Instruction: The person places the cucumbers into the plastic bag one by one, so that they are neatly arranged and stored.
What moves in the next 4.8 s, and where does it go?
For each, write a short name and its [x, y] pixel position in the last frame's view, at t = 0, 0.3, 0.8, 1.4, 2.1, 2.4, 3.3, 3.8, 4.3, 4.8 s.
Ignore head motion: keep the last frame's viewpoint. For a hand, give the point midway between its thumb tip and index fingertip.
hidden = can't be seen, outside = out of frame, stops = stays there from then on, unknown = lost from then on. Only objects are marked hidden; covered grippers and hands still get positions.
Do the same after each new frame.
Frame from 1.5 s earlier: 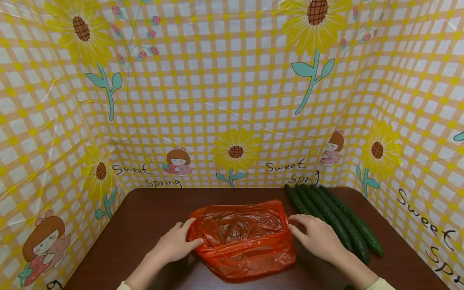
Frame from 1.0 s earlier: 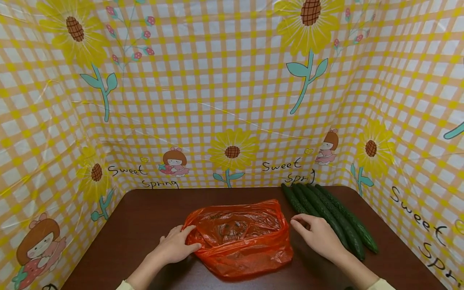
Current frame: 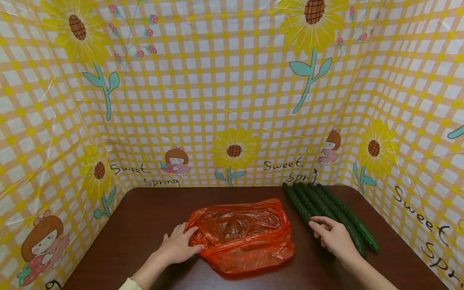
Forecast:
long green cucumber: [305, 216] [305, 216] [305, 216] [305, 216] [305, 216] [305, 216] [308, 224] stops
right hand: [320, 219] [325, 221] [332, 227] [333, 232] [328, 238] [328, 238] [328, 240] [328, 238] [329, 237] [331, 236]

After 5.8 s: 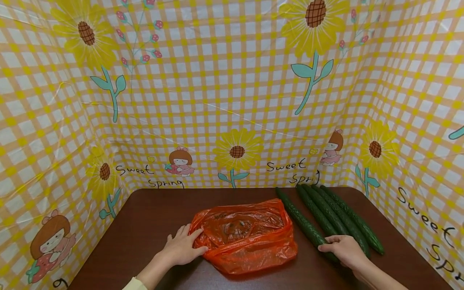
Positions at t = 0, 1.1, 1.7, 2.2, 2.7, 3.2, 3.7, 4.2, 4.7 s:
long green cucumber: [304, 226] [303, 225] [305, 224] [309, 213] [301, 206] [286, 206] [268, 214] [253, 218] [248, 217]
right hand: [328, 242] [322, 237] [325, 236] [332, 228] [330, 217] [319, 215] [299, 216] [285, 217] [278, 216]

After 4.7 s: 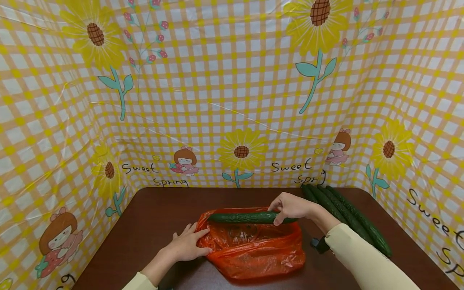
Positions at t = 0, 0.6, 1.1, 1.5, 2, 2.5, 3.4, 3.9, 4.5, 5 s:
right hand: [282, 216] [279, 215] [279, 218] [280, 220] [284, 220] [292, 221] [301, 222] [297, 215] [292, 208] [292, 204]

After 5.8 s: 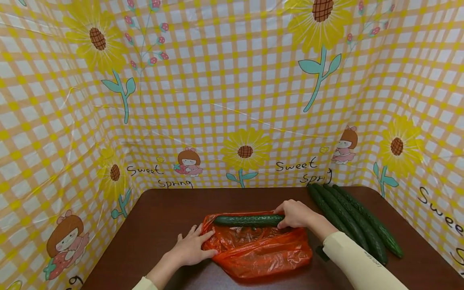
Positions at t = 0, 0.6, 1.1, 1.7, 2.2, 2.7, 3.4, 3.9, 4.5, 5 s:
right hand: [287, 219] [285, 213] [287, 214] [296, 215] [303, 214] [303, 208] [298, 212] [298, 212] [314, 214] [330, 219]

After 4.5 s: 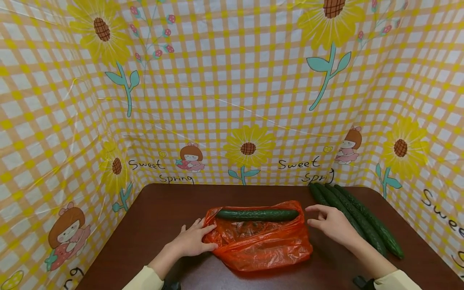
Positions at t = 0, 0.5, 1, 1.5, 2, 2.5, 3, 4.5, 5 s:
long green cucumber: [327, 203] [327, 203] [327, 203] [327, 203] [327, 203] [334, 221] [329, 221] stops
right hand: [316, 213] [333, 219] [350, 223] [355, 231] [353, 234] [353, 234] [351, 233] [346, 235] [346, 234]

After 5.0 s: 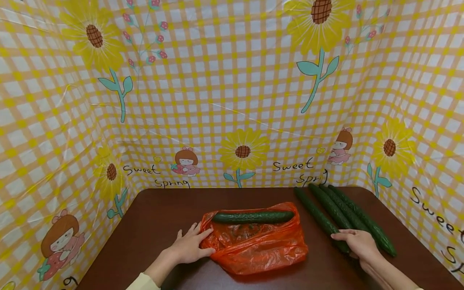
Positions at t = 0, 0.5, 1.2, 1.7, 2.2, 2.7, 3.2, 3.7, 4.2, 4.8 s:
long green cucumber: [323, 221] [326, 218] [328, 216] [327, 210] [318, 206] [306, 204] [289, 206] [269, 213] [257, 220] [250, 220]
right hand: [341, 233] [345, 230] [348, 227] [350, 221] [346, 217] [340, 213] [323, 211] [304, 214] [291, 217] [282, 216]

